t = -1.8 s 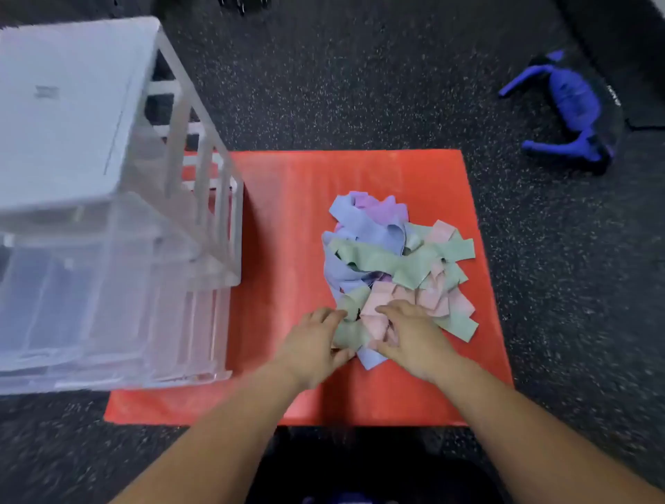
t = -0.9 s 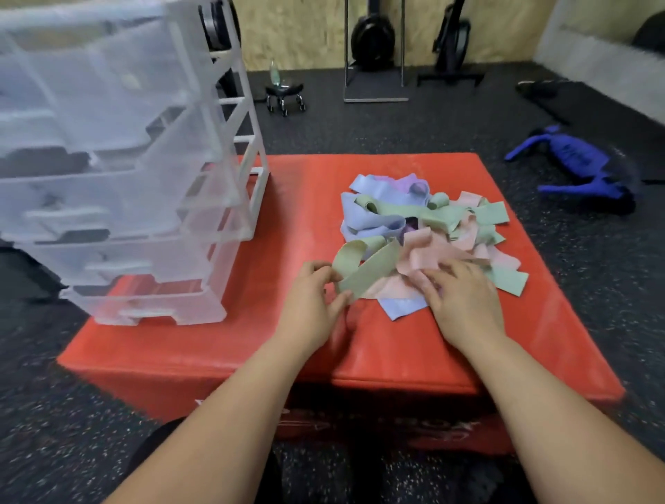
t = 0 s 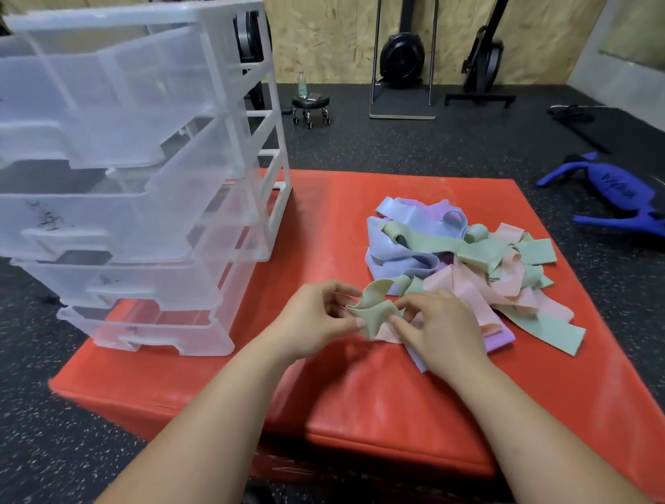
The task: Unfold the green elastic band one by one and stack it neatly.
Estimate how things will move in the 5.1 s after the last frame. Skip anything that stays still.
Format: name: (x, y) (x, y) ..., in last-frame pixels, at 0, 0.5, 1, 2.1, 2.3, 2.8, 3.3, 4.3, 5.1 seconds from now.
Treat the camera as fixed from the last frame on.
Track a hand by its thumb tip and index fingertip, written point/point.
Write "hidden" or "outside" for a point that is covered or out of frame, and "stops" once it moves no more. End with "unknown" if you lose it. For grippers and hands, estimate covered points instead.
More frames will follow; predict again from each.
green elastic band: (376, 306) (375, 311) (375, 318) (424, 404) (428, 408) (425, 401) (414, 384) (430, 393) (433, 399)
left hand: (363, 324)/(360, 299) (365, 302)/(362, 280) (320, 297)/(321, 292) (331, 376)/(334, 350) (340, 379)/(345, 341) (437, 375)/(438, 363) (409, 329)/(406, 329) (331, 378)/(323, 387) (368, 326)/(359, 320)
right hand: (389, 317)/(394, 312) (366, 323)/(367, 282) (414, 332)/(417, 326) (505, 437)/(503, 396) (517, 430)/(508, 397) (457, 374)/(472, 345) (416, 410)/(414, 386) (516, 404)/(517, 380) (470, 307)/(470, 286)

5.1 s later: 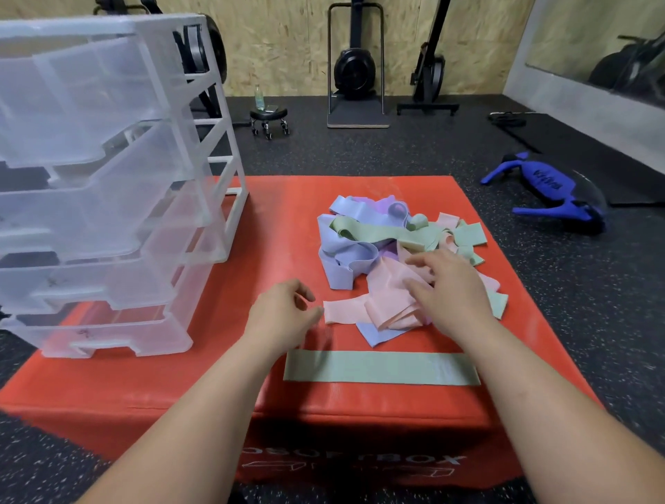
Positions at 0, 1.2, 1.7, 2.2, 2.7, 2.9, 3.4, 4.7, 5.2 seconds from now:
green elastic band: (426, 237) (384, 244) (367, 258) (361, 249) (342, 290) (337, 301) (319, 278) (379, 367) (382, 370)
left hand: (320, 308)/(311, 304) (363, 265)/(355, 233) (341, 246)/(346, 250) (345, 253)/(343, 232) (344, 256)/(343, 252) (335, 264)/(333, 268) (258, 226)/(265, 227) (287, 350)/(283, 355) (290, 389)/(302, 354)
right hand: (408, 282)/(408, 264) (396, 228)/(393, 226) (399, 272)/(393, 253) (389, 237)/(383, 236) (350, 260)/(354, 250) (340, 277)/(343, 252) (355, 309)/(357, 307) (463, 374)/(455, 348) (475, 396)/(456, 357)

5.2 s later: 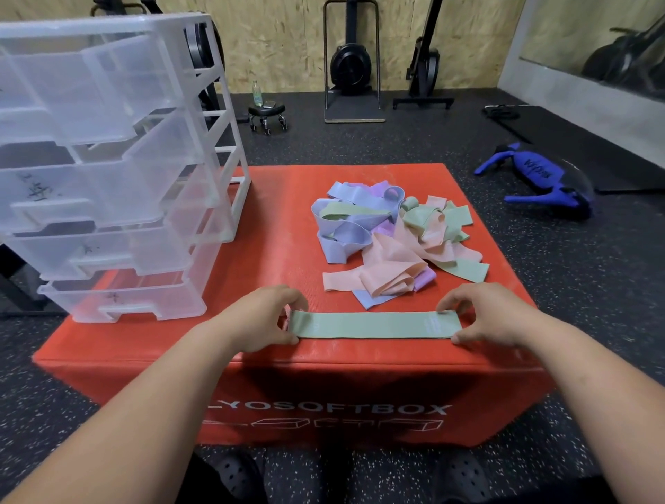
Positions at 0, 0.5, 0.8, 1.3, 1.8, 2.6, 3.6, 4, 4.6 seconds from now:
green elastic band: (455, 216) (455, 216) (455, 216) (424, 217) (379, 229) (377, 220) (383, 250) (374, 266) (376, 320)
left hand: (295, 343)/(305, 313) (309, 333)/(311, 301) (328, 292)/(327, 275) (352, 265)/(353, 254) (361, 225)/(359, 211) (367, 225)/(367, 231) (324, 263)/(320, 260) (303, 267)/(299, 260) (295, 311)/(297, 305)
right hand: (455, 344)/(439, 314) (443, 330)/(437, 302) (431, 257)/(433, 242) (415, 223)/(418, 221) (384, 222)/(387, 222) (375, 207)/(379, 200) (435, 238)/(437, 230) (444, 261)/(440, 260) (448, 313)/(461, 314)

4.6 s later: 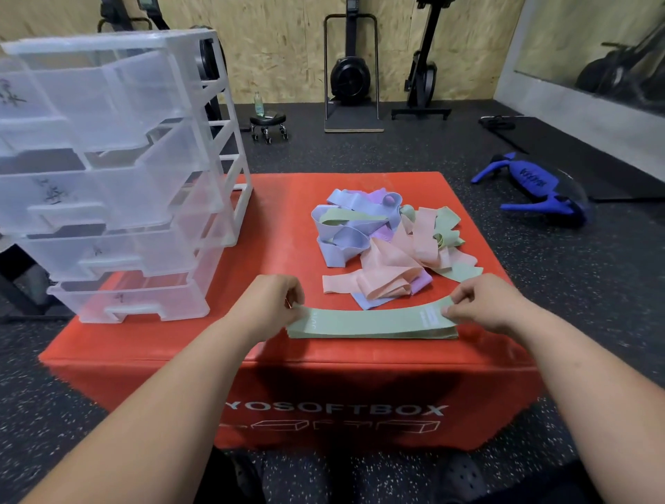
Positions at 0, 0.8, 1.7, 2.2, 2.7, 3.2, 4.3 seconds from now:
green elastic band: (464, 271) (464, 271) (464, 271) (459, 270) (454, 245) (405, 240) (393, 243)
left hand: (296, 312)/(298, 306) (290, 342)/(299, 312) (318, 324)/(319, 294) (353, 292)/(355, 272) (381, 276)/(385, 261) (386, 244)/(390, 235) (349, 225)/(354, 223)
right hand: (443, 314)/(455, 315) (450, 346)/(437, 316) (444, 315)/(445, 295) (473, 277)/(470, 268) (470, 250)/(452, 240) (432, 245)/(408, 217) (428, 259)/(430, 255)

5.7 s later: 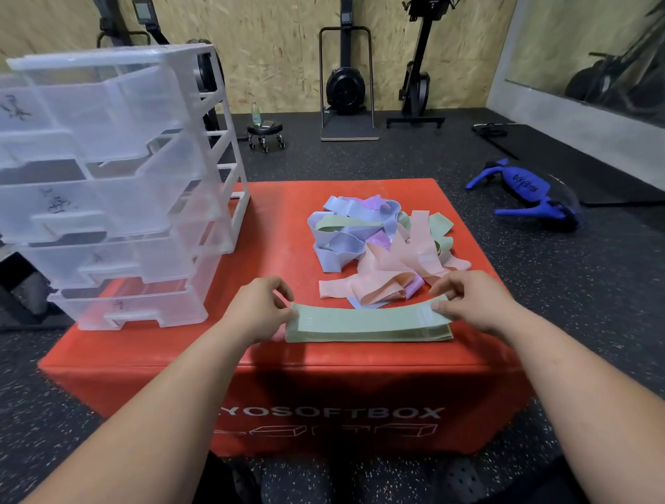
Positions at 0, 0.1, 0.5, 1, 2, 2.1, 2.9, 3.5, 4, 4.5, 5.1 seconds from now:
green elastic band: (345, 222) (345, 222) (345, 222) (345, 222) (339, 220) (337, 221) (341, 214) (317, 245) (319, 240) (338, 231) (354, 240)
left hand: (289, 312)/(290, 304) (288, 315)/(292, 308) (295, 317)/(297, 306) (298, 342)/(307, 308) (317, 261)/(315, 245) (317, 257)/(314, 244) (326, 238)/(327, 225) (308, 242)/(318, 243) (310, 236)/(306, 237) (327, 247)/(326, 246) (313, 263)/(307, 262)
right hand: (436, 311)/(436, 300) (432, 315)/(431, 303) (431, 321)/(427, 307) (442, 346)/(428, 313) (359, 228)/(358, 217) (353, 228)/(354, 219) (363, 208)/(364, 188) (336, 248)/(327, 227) (329, 245)/(331, 240) (341, 231)/(344, 224) (383, 225)/(383, 225)

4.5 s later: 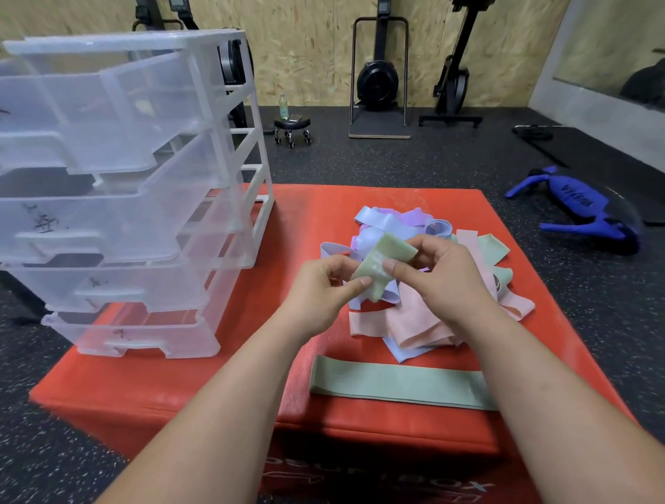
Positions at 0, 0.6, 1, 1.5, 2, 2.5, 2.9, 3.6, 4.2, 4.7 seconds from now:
green elastic band: (381, 264) (399, 276) (403, 287) (412, 340) (413, 385) (414, 386) (410, 386) (424, 385) stops
green elastic band: (502, 277) (502, 277) (502, 277) (502, 277) (502, 277) (502, 277) (502, 277) (502, 277) (502, 278) (493, 236)
left hand: (366, 281)/(365, 280) (346, 297)/(339, 297) (326, 288)/(323, 285) (311, 328)/(320, 325) (323, 353)/(329, 349) (334, 382)/(337, 351) (321, 398)/(327, 352) (344, 380)/(338, 330) (416, 312)/(414, 291) (433, 287)/(433, 273)
right hand: (387, 266)/(391, 257) (439, 261)/(439, 261) (476, 282)/(475, 278) (502, 343)/(506, 353) (496, 382)/(496, 362) (504, 420)/(487, 367) (502, 424)/(484, 369) (493, 387)/(490, 344) (497, 287)/(496, 268) (496, 235)/(494, 230)

